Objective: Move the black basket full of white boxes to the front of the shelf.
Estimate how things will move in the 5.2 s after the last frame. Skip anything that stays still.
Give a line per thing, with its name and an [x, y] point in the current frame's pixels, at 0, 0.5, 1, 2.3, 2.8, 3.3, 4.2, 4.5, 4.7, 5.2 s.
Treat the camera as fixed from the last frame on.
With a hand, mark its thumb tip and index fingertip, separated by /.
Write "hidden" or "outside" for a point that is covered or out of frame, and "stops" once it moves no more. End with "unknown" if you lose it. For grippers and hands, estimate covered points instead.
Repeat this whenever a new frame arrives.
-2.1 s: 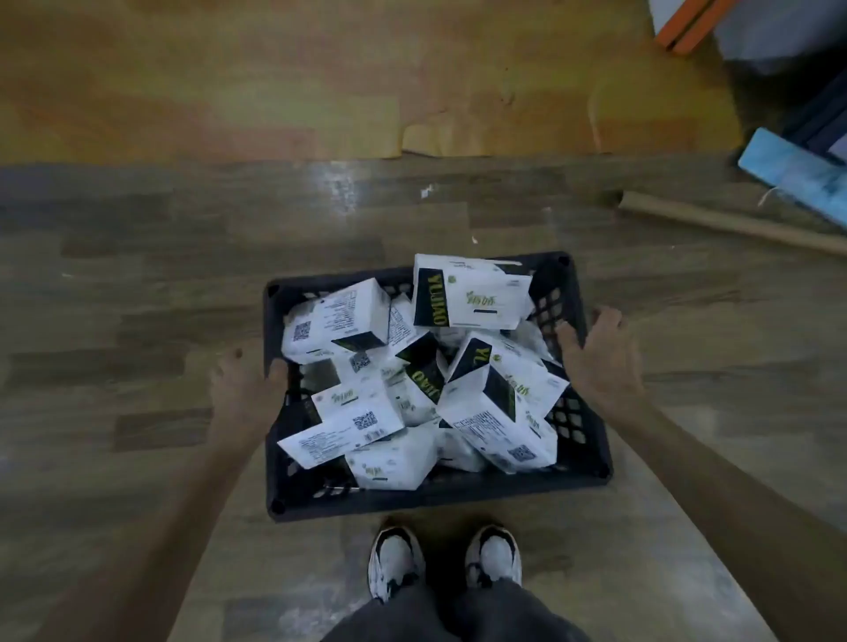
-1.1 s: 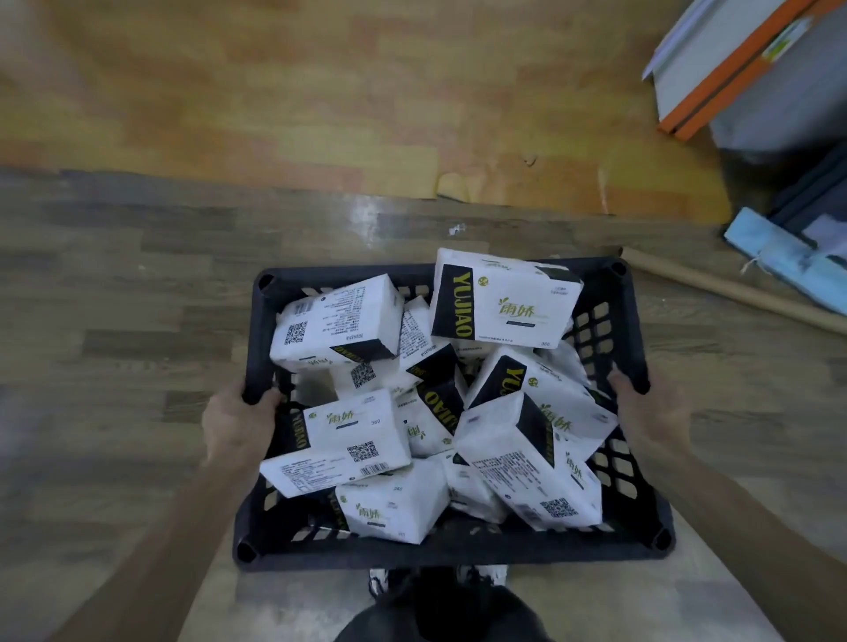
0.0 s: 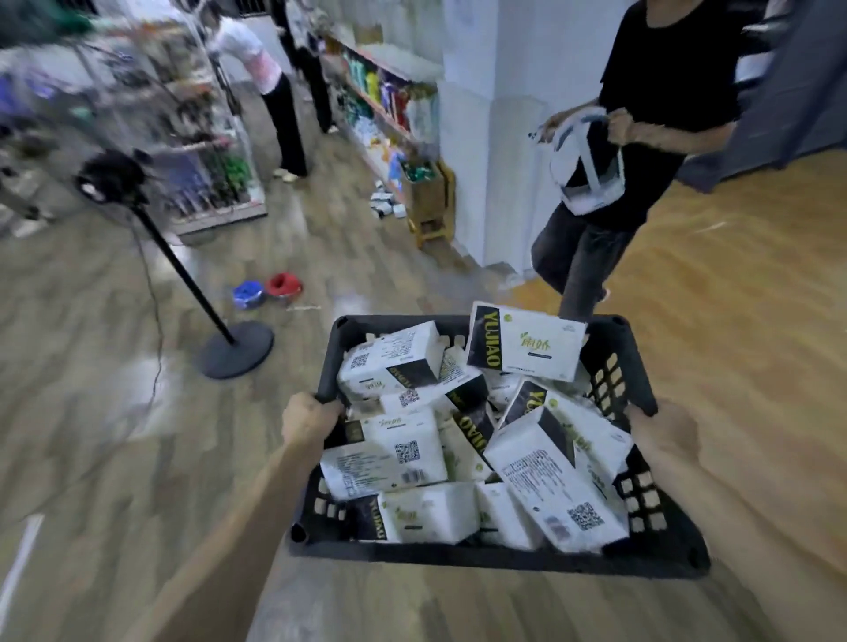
black plastic basket: [490, 445] [501, 465] [523, 408] [371, 178] [361, 154] [353, 121] [330, 102] [323, 97] [318, 91] [312, 90]
white box with black stripe: [385, 455] [396, 500] [444, 447] [328, 206] [328, 177] [324, 143] [307, 121] [301, 115] [297, 108] [291, 105]
white box with black stripe: [552, 481] [572, 475] [578, 408] [396, 168] [382, 142] [370, 110] [344, 91] [335, 87] [330, 81] [322, 82]
white box with black stripe: [525, 342] [503, 357] [520, 331] [378, 141] [367, 124] [357, 96] [332, 81] [327, 79] [324, 74] [315, 75]
white box with black stripe: [572, 420] [571, 419] [576, 370] [399, 151] [385, 131] [372, 100] [345, 83] [337, 81] [332, 75] [324, 76]
white box with black stripe: [421, 514] [451, 548] [489, 474] [353, 212] [349, 179] [342, 144] [323, 121] [315, 114] [310, 108] [304, 105]
white box with black stripe: [464, 443] [477, 467] [504, 414] [364, 186] [357, 159] [350, 126] [328, 106] [320, 102] [316, 96] [308, 95]
left hand: [341, 408]/[334, 413] [340, 471]/[334, 477] [399, 429]/[393, 423] [308, 183]/[300, 187] [312, 159]/[305, 162] [310, 127]/[308, 120] [295, 105]/[293, 99] [289, 103]/[286, 100] [285, 97]/[283, 95] [280, 93]/[277, 94]
right hand: [635, 406]/[635, 417] [614, 395]/[623, 408] [614, 353]/[620, 364] [426, 162]/[429, 169] [408, 137]/[412, 143] [393, 110]/[398, 116] [362, 93]/[367, 100] [356, 91]/[358, 95] [352, 86]/[353, 86] [339, 84]/[343, 89]

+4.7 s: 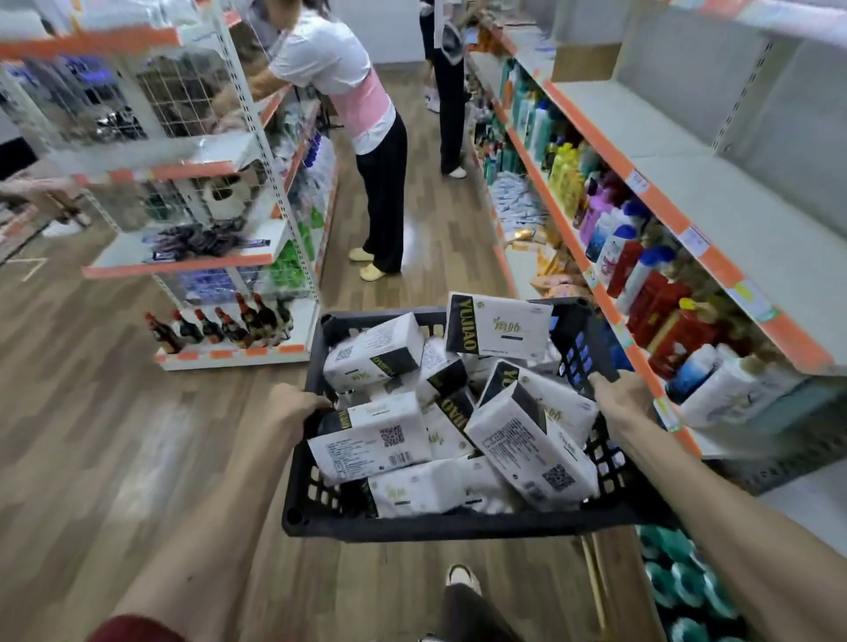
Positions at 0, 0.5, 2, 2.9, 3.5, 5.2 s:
black plastic basket: [463, 421] [435, 257] [463, 120] [484, 122] [486, 131] [488, 244]
white box with black stripe: [369, 437] [371, 308] [431, 164] [468, 165] [469, 174] [466, 254]
white box with black stripe: [529, 445] [481, 311] [482, 186] [472, 195] [470, 203] [467, 288]
white box with black stripe: [499, 327] [460, 228] [499, 145] [521, 181] [518, 192] [507, 279]
white box with black stripe: [543, 394] [489, 267] [497, 163] [495, 192] [491, 203] [485, 289]
white box with black stripe: [413, 488] [404, 347] [435, 187] [453, 179] [454, 188] [453, 267]
white box with black stripe: [449, 424] [427, 301] [462, 173] [481, 183] [481, 192] [476, 273]
left hand: [334, 406]/[323, 407] [347, 285]/[336, 286] [425, 150]/[421, 150] [475, 158]/[474, 158] [475, 170]/[474, 171] [469, 250]/[469, 249]
right hand: [590, 375]/[599, 391] [524, 270]/[530, 280] [524, 179]/[530, 184] [509, 208]/[508, 218] [503, 214]/[502, 223] [496, 296]/[496, 300]

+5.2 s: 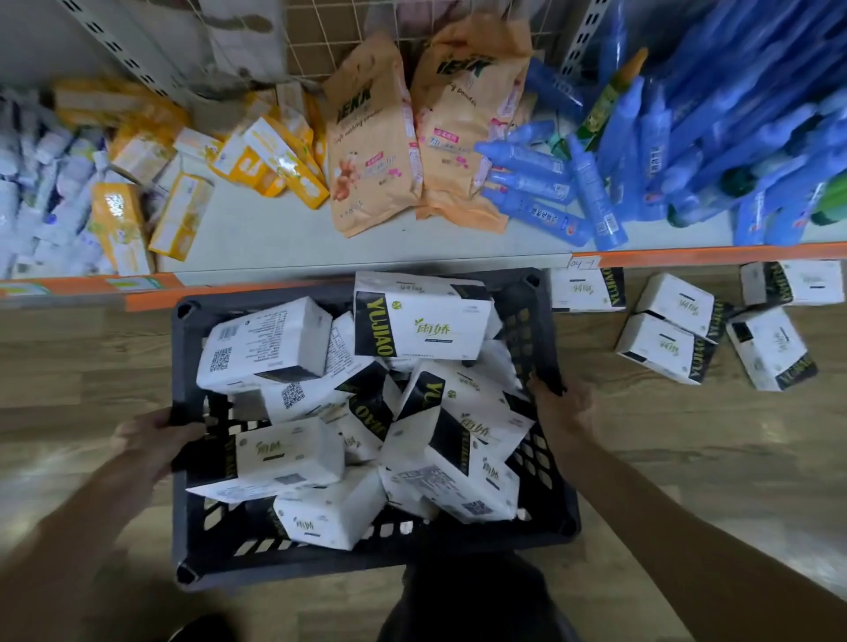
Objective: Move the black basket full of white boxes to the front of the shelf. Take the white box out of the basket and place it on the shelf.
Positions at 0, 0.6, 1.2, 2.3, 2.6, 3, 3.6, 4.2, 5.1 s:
black plastic basket: [371, 426] [397, 292] hidden hidden hidden hidden hidden hidden hidden
white box with black stripe: [271, 462] [348, 389] [359, 387] hidden hidden hidden hidden hidden hidden
white box with black stripe: [446, 466] [493, 402] [483, 388] hidden hidden hidden hidden hidden hidden
white box with black stripe: [422, 318] [481, 275] stops
white box with black stripe: [468, 402] [511, 350] [510, 357] stops
white box with black stripe: [327, 510] [391, 437] stops
white box with black stripe: [363, 422] [419, 368] stops
left hand: [207, 426]/[195, 421] [296, 361]/[293, 353] [349, 414]/[342, 356] unknown
right hand: [531, 374]/[531, 373] [568, 332]/[577, 328] [475, 404]/[503, 355] unknown

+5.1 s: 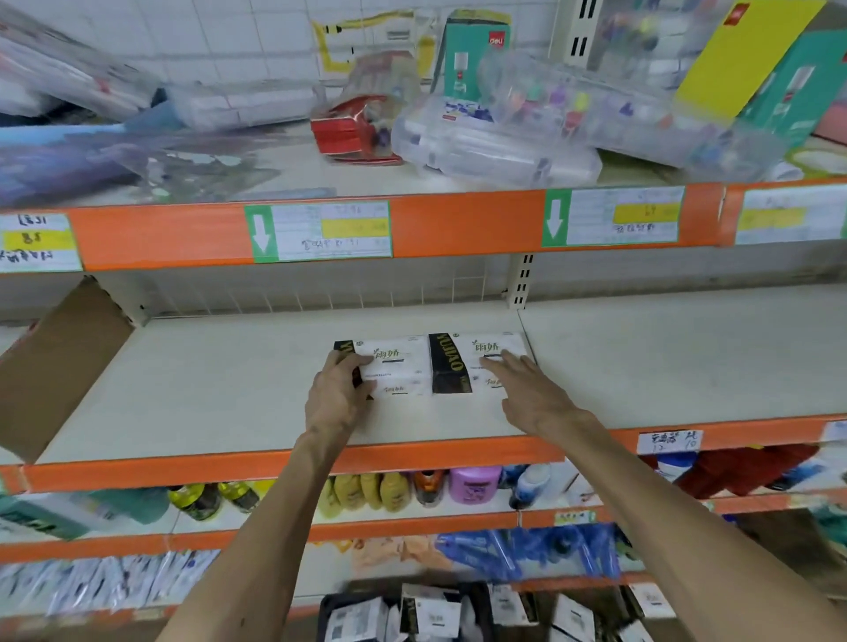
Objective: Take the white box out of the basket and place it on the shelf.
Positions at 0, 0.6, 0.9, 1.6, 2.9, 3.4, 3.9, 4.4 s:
white box with black stripe: [384, 365] [396, 319] [394, 322] [392, 309] hidden hidden hidden hidden
white box with black stripe: [478, 361] [475, 315] [473, 319] [467, 308] hidden hidden hidden hidden
left hand: [369, 381]/[368, 358] [384, 331]/[383, 311] [382, 335]/[382, 314] [384, 318]/[382, 302] outside outside outside outside/[394, 622]
right hand: [518, 398]/[485, 351] [511, 345]/[481, 308] [513, 350]/[482, 313] [509, 339]/[479, 297] outside/[421, 595] outside outside outside

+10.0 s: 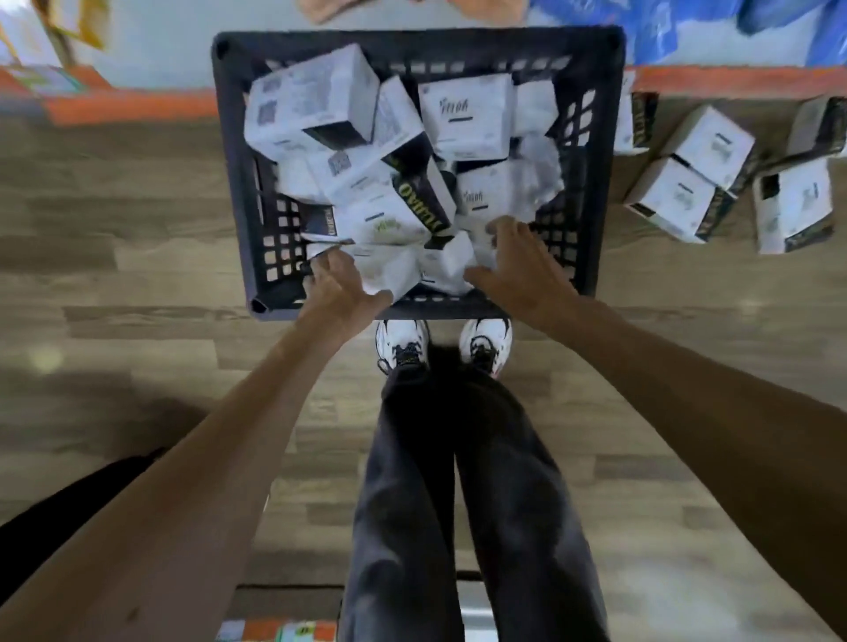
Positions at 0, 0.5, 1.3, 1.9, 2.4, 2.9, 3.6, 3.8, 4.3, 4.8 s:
white box with black stripe: [379, 270] [372, 266] [356, 217] hidden hidden hidden hidden hidden hidden hidden
white box with black stripe: [394, 212] [391, 208] [463, 172] hidden hidden hidden hidden hidden hidden hidden
left hand: [386, 295]/[345, 265] [398, 289]/[364, 249] [347, 234]/[328, 202] unknown
right hand: [466, 271]/[489, 235] [416, 225]/[442, 188] [476, 223]/[525, 193] unknown

